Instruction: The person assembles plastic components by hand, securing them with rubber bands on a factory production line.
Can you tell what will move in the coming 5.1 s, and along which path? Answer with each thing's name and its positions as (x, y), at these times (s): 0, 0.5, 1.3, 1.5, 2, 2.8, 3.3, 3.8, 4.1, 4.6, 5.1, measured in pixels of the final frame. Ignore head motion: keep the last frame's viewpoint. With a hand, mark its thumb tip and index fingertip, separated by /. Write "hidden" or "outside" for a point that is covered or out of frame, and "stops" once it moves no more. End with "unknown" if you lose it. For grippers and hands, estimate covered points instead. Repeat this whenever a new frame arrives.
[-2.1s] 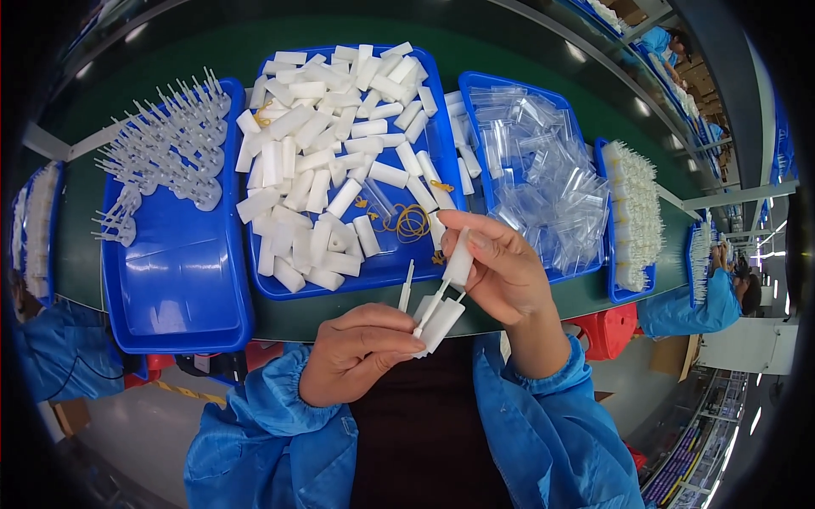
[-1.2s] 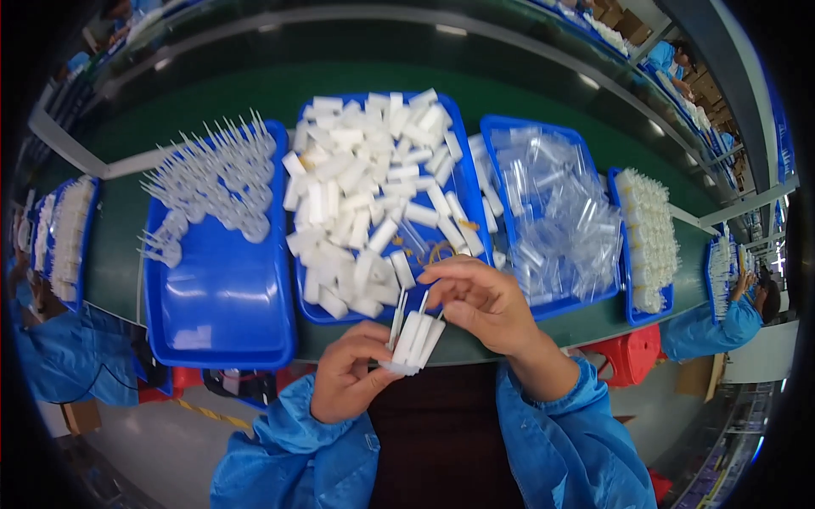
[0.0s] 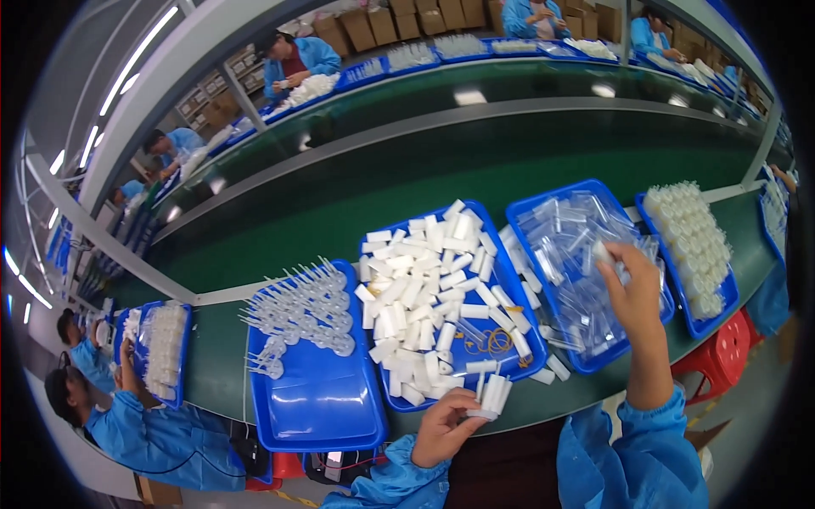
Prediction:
bunch of white plastic pin spindles with rollers: (490, 397) (493, 398) (499, 401) (501, 403) (494, 401) (500, 406) (518, 411) (498, 437) (467, 432) (466, 425) (501, 417)
white foam roller: (602, 255) (652, 266) (650, 260) (637, 282) (536, 333) (514, 349) (528, 384) (497, 434) hidden hidden hidden
white foam roller: (481, 366) (481, 366) (481, 366) (481, 366) (481, 366) (481, 366) (481, 366) (481, 366) (481, 366) (477, 359) (516, 358)
left hand: (482, 419)/(478, 404) (485, 420)/(483, 403) (490, 423)/(489, 410) (493, 425)/(492, 411) (482, 425)/(479, 416) (485, 428)/(492, 417) (502, 434)/(512, 425) (487, 449)/(487, 434) (457, 455)/(446, 446) (462, 449)/(457, 440) (495, 445)/(496, 434)
right hand: (604, 266)/(606, 246) (645, 266)/(644, 256) (639, 253)/(646, 258) (624, 283)/(633, 276) (544, 321)/(528, 301) (518, 330)/(494, 325) (529, 371)/(516, 361) (504, 429)/(495, 419) (495, 382)/(487, 360) (488, 359)/(479, 355) (521, 347)/(511, 337)

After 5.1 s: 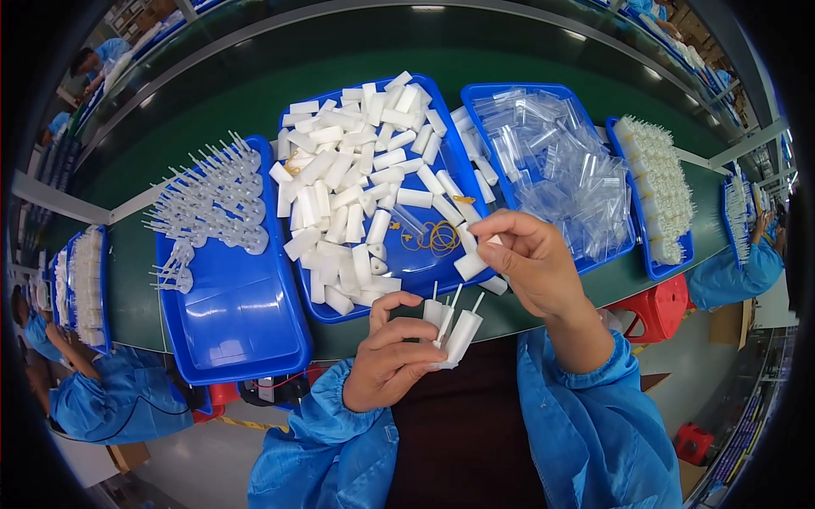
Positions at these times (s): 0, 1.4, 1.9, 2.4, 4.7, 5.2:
bunch of white plastic pin spindles with rollers: (451, 335) (455, 325) (457, 319) (447, 301) (436, 283) (435, 283)
white foam roller: (474, 262) (457, 331) hidden hidden hidden hidden
clear plastic sleeve: hidden hidden hidden (519, 139) (477, 269) (471, 273)
left hand: (444, 369)/(445, 356) (446, 350)/(428, 328) (469, 327)/(460, 304) (447, 312)/(451, 289) (448, 296)/(442, 275) (445, 290)/(440, 277)
right hand: (481, 249)/(468, 235) (462, 326)/(465, 313) (458, 324)/(463, 302) (517, 149)/(522, 133) (482, 265)/(478, 238) (481, 271)/(479, 250)

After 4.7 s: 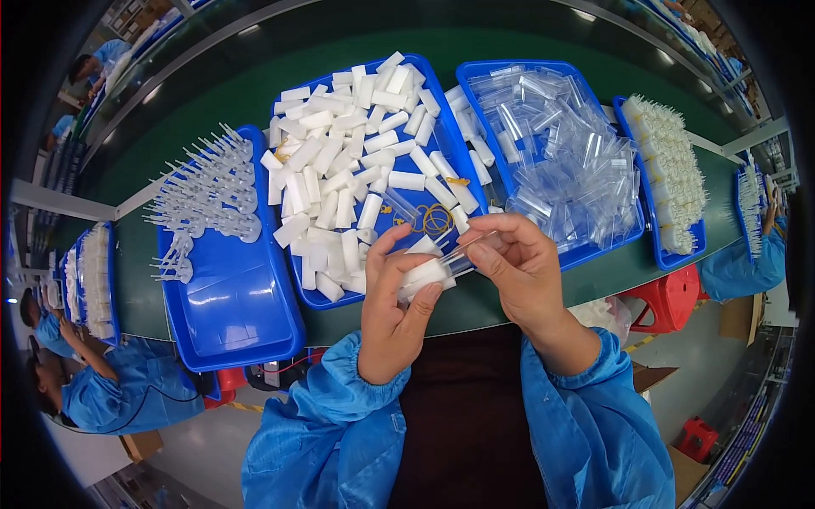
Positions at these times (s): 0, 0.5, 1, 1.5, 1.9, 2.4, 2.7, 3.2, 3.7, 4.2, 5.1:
bunch of white plastic pin spindles with rollers: (425, 270) (424, 270) (422, 270) (428, 273) (430, 274) (435, 275) (442, 286) (439, 302) (434, 298) (438, 302) (424, 278)
clear plastic sleeve: (469, 256) (462, 259) (452, 267) (461, 260) (467, 261) (455, 274) (449, 298) (449, 306) (450, 314) (453, 318) (445, 289)
left hand: (438, 283)/(432, 261) (435, 277)/(430, 263) (430, 272)/(430, 267) (440, 278)/(437, 271) (442, 284)/(435, 269) (455, 291)/(435, 250) (451, 310)/(410, 251) (439, 326)/(435, 281) (429, 310)/(428, 284) (433, 317)/(433, 291) (430, 292)/(425, 263)
right hand: (473, 251)/(470, 222) (472, 258)/(471, 235) (469, 264)/(474, 239) (472, 254)/(477, 232) (473, 257)/(472, 234) (470, 265)/(470, 245) (454, 294)/(456, 275) (457, 341)/(457, 326) (480, 251)/(480, 231) (507, 118)/(513, 108) (522, 109)/(517, 96)

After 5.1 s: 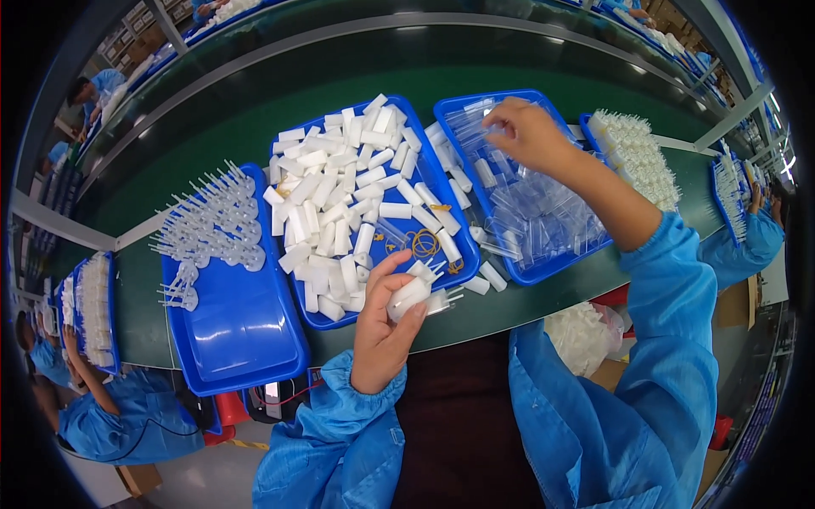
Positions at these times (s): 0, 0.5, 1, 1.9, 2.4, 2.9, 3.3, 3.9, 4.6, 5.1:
bunch of white plastic pin spindles with rollers: (416, 294) (423, 297) (424, 296) (414, 291) (413, 289) (415, 290) (413, 290) (419, 291) (427, 300) (435, 315)
clear plastic sleeve: (484, 130) (486, 252) (475, 259) (452, 273) (448, 281) (444, 283) (444, 280) (450, 282) (437, 314) (458, 334)
left hand: (423, 307)/(416, 281) (434, 311)/(431, 290) (436, 310)/(431, 290) (428, 300)/(418, 284) (422, 297)/(418, 285) (421, 293)/(419, 288) (422, 292)/(418, 288) (431, 302)/(422, 284) (442, 337)/(399, 268) (441, 331)/(435, 301)
right hand: (493, 138)/(488, 127) (491, 255)/(483, 211) (477, 264)/(469, 223) (457, 274)/(451, 250) (453, 283)/(452, 263) (453, 283)/(452, 263) (454, 282)/(452, 262) (454, 287)/(455, 268) (448, 323)/(447, 305) (451, 346)/(449, 332)

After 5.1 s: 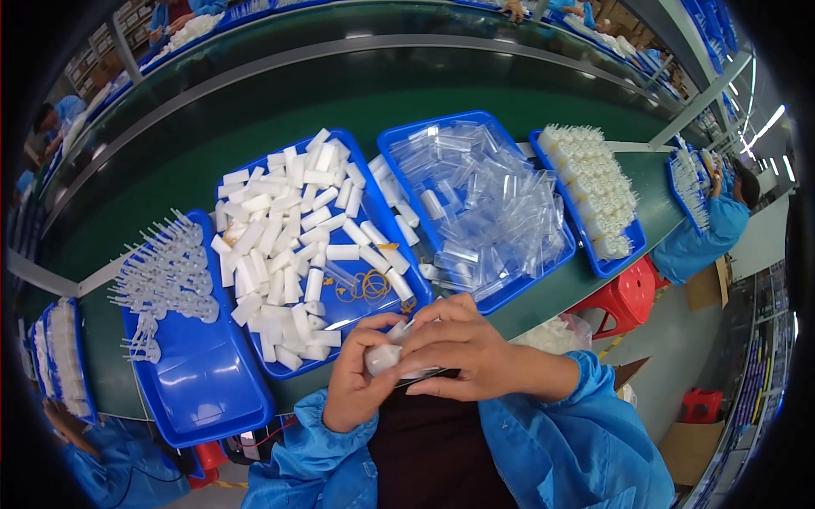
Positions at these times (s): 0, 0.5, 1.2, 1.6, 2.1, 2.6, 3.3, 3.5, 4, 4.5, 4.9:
bunch of white plastic pin spindles with rollers: (392, 356) (383, 364) (366, 332) (373, 336) (373, 334) (368, 333) (364, 331) (363, 333) (361, 328) (365, 327) (369, 328)
clear plastic sleeve: (418, 373) (395, 384) hidden hidden hidden hidden hidden hidden hidden hidden hidden
clear plastic sleeve: hidden hidden (472, 217) (420, 307) (426, 304) (406, 308) (399, 314) (397, 315) (396, 315) (388, 318) (397, 314)
left hand: (401, 370)/(391, 342) (372, 378)/(373, 352) (384, 344)/(371, 323) (390, 346)/(381, 326) (392, 344)/(383, 326) (388, 344)/(377, 326) (384, 343)/(373, 324) (383, 344)/(371, 325) (380, 338)/(368, 323) (363, 334)/(368, 327) (382, 337)/(372, 328)
right hand: (411, 387)/(408, 374) (487, 190)/(502, 176) (486, 200)/(488, 194) (429, 301)/(440, 282) (433, 292)/(431, 266) (426, 291)/(415, 272) (409, 302)/(400, 281) (407, 305)/(401, 285) (410, 307)/(403, 290) (410, 316)/(405, 299) (410, 304)/(406, 290)

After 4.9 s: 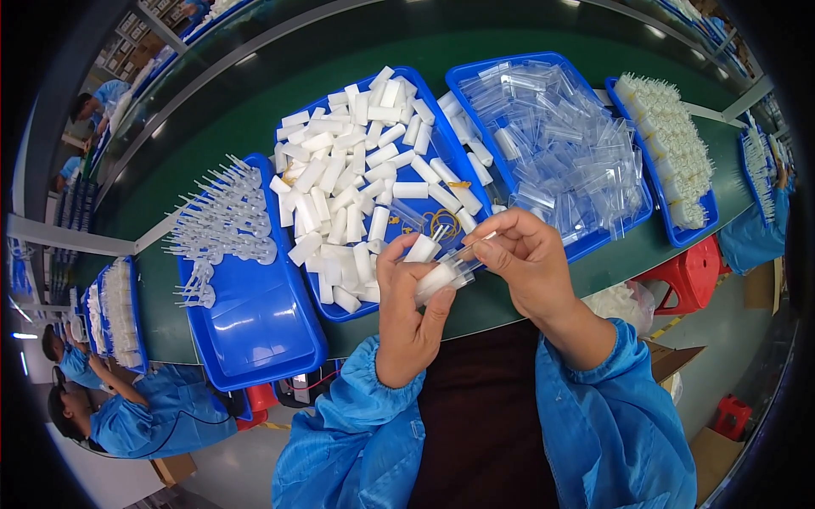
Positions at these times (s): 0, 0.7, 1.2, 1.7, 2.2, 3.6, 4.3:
bunch of white plastic pin spindles with rollers: (433, 272) (438, 270) (448, 288) (452, 303) (464, 296) (438, 280) (431, 278)
clear plastic sleeve: (463, 258) (460, 267) (457, 300) (471, 304) (484, 308) hidden hidden
left hand: (446, 283)/(436, 272) (448, 285)/(440, 270) (463, 312)/(418, 252) (457, 331)/(456, 285) (465, 309)/(469, 287) (451, 291)/(445, 270) (450, 289)/(443, 271)
right hand: (478, 249)/(475, 233) (477, 257)/(475, 243) (466, 291)/(465, 276) (473, 335)/(476, 326) (565, 145)/(562, 124) (476, 260)/(473, 222) (473, 260)/(469, 232)

